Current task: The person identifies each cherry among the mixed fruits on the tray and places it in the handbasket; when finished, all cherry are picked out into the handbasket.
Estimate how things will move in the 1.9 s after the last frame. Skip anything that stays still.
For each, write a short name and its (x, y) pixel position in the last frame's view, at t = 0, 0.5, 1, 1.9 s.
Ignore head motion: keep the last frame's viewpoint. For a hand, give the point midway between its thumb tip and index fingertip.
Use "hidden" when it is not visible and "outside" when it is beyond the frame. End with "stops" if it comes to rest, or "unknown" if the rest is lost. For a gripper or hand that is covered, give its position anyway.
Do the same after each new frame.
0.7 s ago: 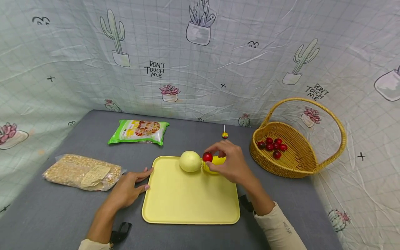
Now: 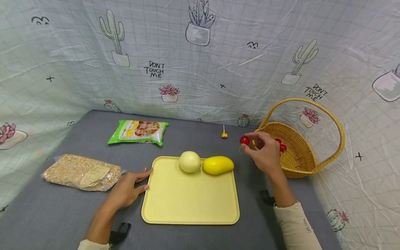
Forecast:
red cherry: (244, 141) (266, 138) (277, 139) (286, 146)
right hand: (243, 141) (263, 137) (275, 138) (287, 144)

